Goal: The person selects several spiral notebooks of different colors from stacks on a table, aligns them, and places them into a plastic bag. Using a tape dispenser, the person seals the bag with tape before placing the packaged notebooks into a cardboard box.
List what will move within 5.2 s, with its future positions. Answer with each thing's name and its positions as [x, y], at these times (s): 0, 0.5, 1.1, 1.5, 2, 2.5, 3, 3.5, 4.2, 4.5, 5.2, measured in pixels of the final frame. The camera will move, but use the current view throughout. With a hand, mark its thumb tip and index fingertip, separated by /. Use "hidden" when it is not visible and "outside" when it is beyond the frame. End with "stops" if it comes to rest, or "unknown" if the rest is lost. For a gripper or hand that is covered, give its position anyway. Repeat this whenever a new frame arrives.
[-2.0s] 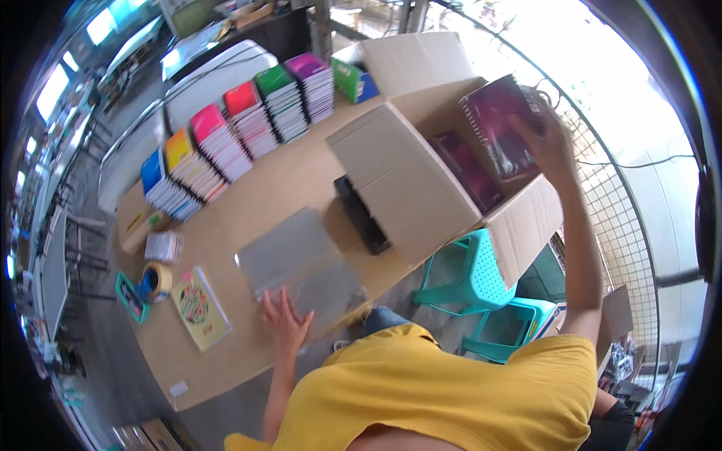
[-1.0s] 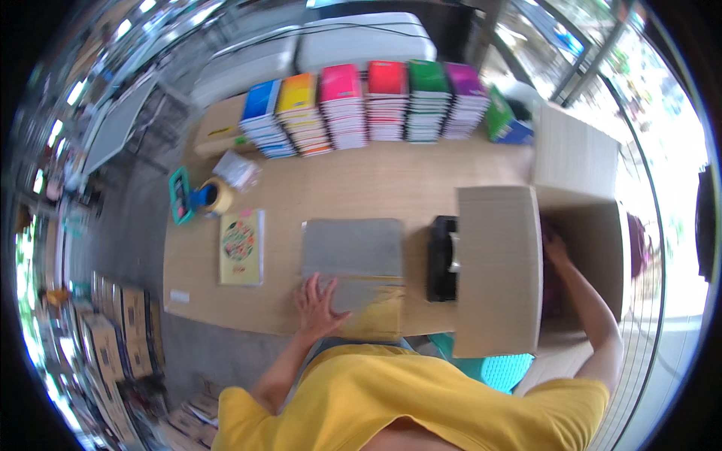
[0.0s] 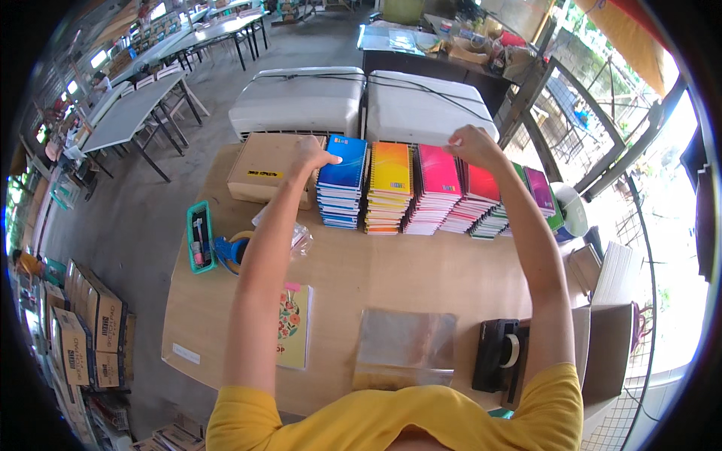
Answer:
blue spiral notebook: [343, 161] [337, 145] [396, 204] [425, 282] [441, 267] [441, 264] [457, 269] [455, 266] [413, 233] [422, 282] [436, 293]
pink spiral notebook: [438, 169] [435, 169] [437, 165] [398, 273] [418, 248] [419, 249] [450, 251] [448, 252] [426, 273] [416, 282] [433, 291]
red spiral notebook: [482, 183] [482, 183] [482, 183] [482, 183] [466, 167] [456, 196] [426, 259] [426, 257] [387, 258] [394, 240] [381, 254]
green spiral notebook: [520, 176] [520, 176] [520, 176] [520, 176] [520, 176] [520, 176] [520, 176] [510, 169] [420, 262] [386, 280] [407, 280]
left hand: [338, 163]/[316, 157] [329, 142]/[340, 140] [387, 192]/[387, 179] [379, 242]/[406, 242] [409, 242]/[411, 234] [409, 239]/[411, 229] [420, 255]/[420, 246] [424, 253]/[423, 244] [399, 269]/[412, 263] [375, 275]/[388, 265] [406, 277]/[405, 261]
right hand: [444, 151]/[453, 144] [436, 163]/[447, 156] [445, 149]/[431, 138] [399, 242]/[389, 227] [459, 171]/[469, 166] [477, 209]/[475, 181] [523, 180]/[528, 180] [506, 179]/[510, 175] [417, 293]/[420, 269] [472, 196]/[476, 187] [554, 185]/[555, 182]

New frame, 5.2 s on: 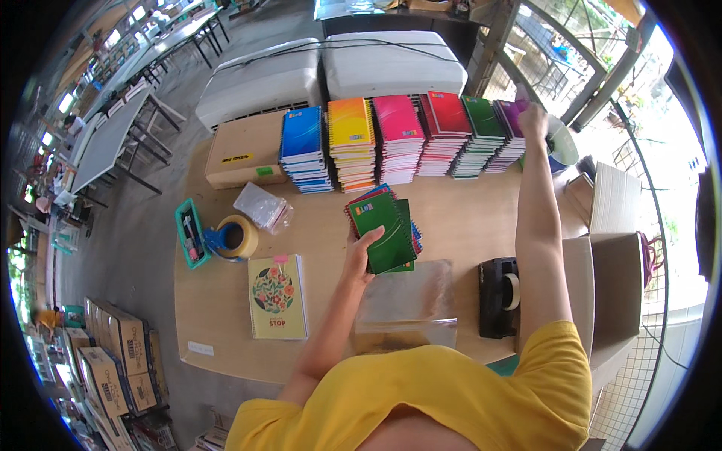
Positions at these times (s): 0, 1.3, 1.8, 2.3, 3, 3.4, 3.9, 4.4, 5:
blue spiral notebook: [416, 240] [441, 345] [411, 337] [411, 339] [409, 323] [403, 331] hidden hidden hidden
green spiral notebook: [382, 231] [450, 322] hidden hidden hidden hidden hidden hidden [314, 272]
purple spiral notebook: [513, 116] [438, 305] [411, 320] [408, 323] hidden hidden [379, 330] [347, 266] [298, 265]
yellow spiral notebook: [350, 122] [350, 122] [350, 122] [350, 122] [350, 122] [350, 122] [350, 122] [350, 122] [335, 151]
left hand: [379, 229]/[378, 213] [424, 353]/[410, 305] [411, 349]/[387, 297] [415, 348]/[392, 306] [410, 333]/[388, 306] [387, 336]/[381, 305] [340, 299]/[376, 297] [341, 263]/[330, 252] [293, 262]/[288, 260]
right hand: [525, 112]/[526, 108] [447, 348]/[444, 312] [405, 349]/[422, 290] [405, 348]/[420, 296] [406, 328]/[416, 300] [399, 332]/[416, 304] [389, 335]/[379, 328] [389, 183]/[389, 164] [378, 147]/[376, 136]

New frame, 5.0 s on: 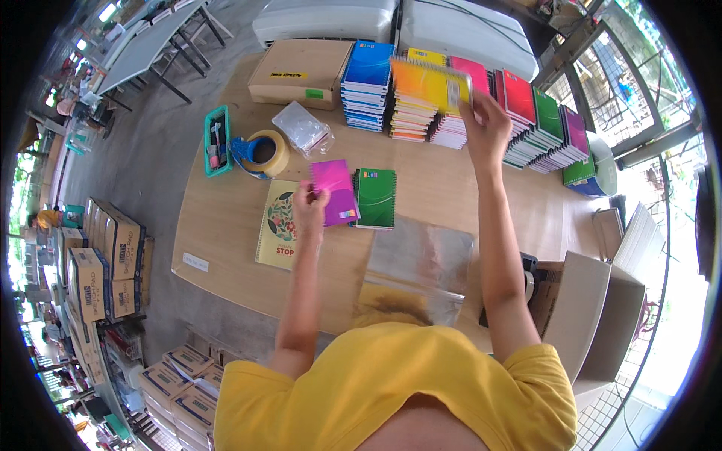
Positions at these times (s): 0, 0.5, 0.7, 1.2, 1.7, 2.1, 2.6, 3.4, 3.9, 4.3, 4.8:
blue spiral notebook: hidden hidden hidden hidden hidden [438, 300] [425, 316] [428, 303] [426, 294] [424, 280] [421, 280]
purple spiral notebook: [335, 192] [307, 204] [367, 197] [390, 174] hidden hidden hidden hidden hidden hidden hidden
yellow spiral notebook: [431, 86] [369, 201] [377, 219] [377, 219] hidden hidden hidden hidden hidden hidden hidden
left hand: [328, 188]/[322, 185] [297, 202]/[293, 196] [355, 197]/[345, 184] [348, 169]/[331, 166] [408, 231]/[401, 199] [430, 307]/[431, 247] [426, 330]/[419, 269] [429, 315]/[421, 267] [387, 306]/[376, 272] [385, 304]/[370, 252] [386, 306]/[367, 253]
right hand: [462, 102]/[464, 92] [384, 219]/[386, 199] [387, 192]/[396, 170] [394, 181]/[405, 164] [448, 206]/[413, 202] [442, 304]/[460, 261] [417, 322]/[452, 279] [424, 298]/[451, 275] [410, 289]/[426, 262] [405, 277]/[422, 251] [402, 279]/[417, 251]

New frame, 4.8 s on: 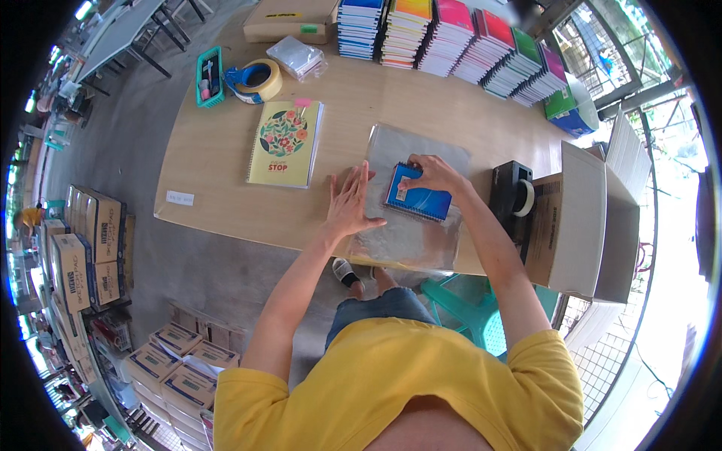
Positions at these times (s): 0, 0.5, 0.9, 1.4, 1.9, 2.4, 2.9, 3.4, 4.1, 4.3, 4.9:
left hand: [385, 224]/[364, 162] [388, 228]/[377, 183] [389, 235]/[389, 231] [396, 240]/[392, 235] [407, 234]/[405, 227] [373, 197]/[379, 186] [422, 236]/[433, 205] [424, 240]/[436, 206] [416, 253]/[431, 221] stops
right hand: [401, 190]/[411, 168] [427, 176]/[436, 155] [428, 248]/[432, 241] [437, 251]/[438, 241] [425, 274]/[430, 251] [456, 233]/[457, 225] [459, 194]/[463, 195] [411, 158]/[424, 169] [411, 164]/[420, 179] [415, 161]/[420, 169] [438, 151]/[436, 148]

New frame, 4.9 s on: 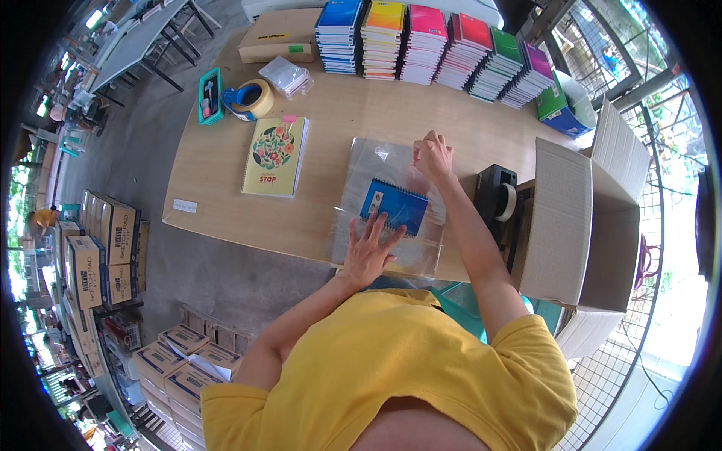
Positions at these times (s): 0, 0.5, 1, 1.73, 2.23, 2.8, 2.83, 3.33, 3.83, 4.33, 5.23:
left hand: [393, 258]/[404, 228] [395, 254]/[403, 222] [398, 246]/[409, 216] [397, 236]/[398, 207] [401, 226]/[391, 196] [381, 228]/[394, 209] [378, 227]/[390, 207] [381, 234]/[402, 217] [377, 238]/[403, 217] [376, 239]/[400, 218] [372, 246]/[360, 215]
right hand: [420, 159]/[417, 156] [414, 165]/[412, 158] [410, 175]/[406, 172] [399, 208]/[395, 206] [393, 213]/[392, 209] [393, 226]/[393, 206] [392, 227]/[392, 207] [416, 232]/[430, 222] [499, 237]/[500, 235] [434, 217]/[431, 223] [393, 215]/[409, 175]

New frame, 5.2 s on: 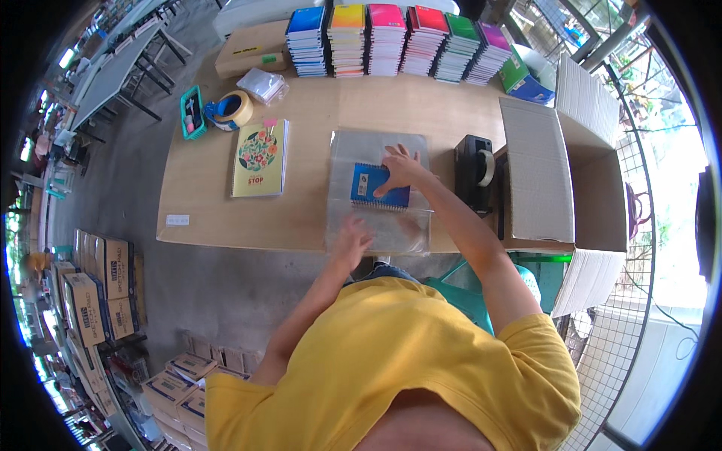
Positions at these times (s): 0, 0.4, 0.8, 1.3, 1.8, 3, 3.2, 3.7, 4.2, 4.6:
blue spiral notebook: [380, 186] [393, 197] [387, 202] [389, 202] [387, 201] [385, 207] [387, 204] stops
clear plastic bag: [380, 189] [394, 191] [387, 202] [390, 203] [388, 198] [385, 201] [387, 200] [386, 198] [386, 196] [389, 202]
left hand: [361, 231]/[345, 203] [391, 221]/[360, 180] [372, 224]/[353, 195] [365, 224]/[361, 193] [354, 218]/[386, 200] [390, 176]/[385, 159] [393, 182]/[387, 157] [387, 208]/[381, 190] [389, 200]/[376, 166] [380, 202]/[384, 193]
right hand: [377, 199]/[386, 161] [382, 214]/[401, 175] [407, 191]/[425, 167] [411, 158]/[416, 151] [421, 192]/[417, 189] [383, 200]/[389, 149] [389, 200]/[391, 152] [388, 199]/[384, 157] [396, 199]/[399, 159] [397, 204]/[393, 194]

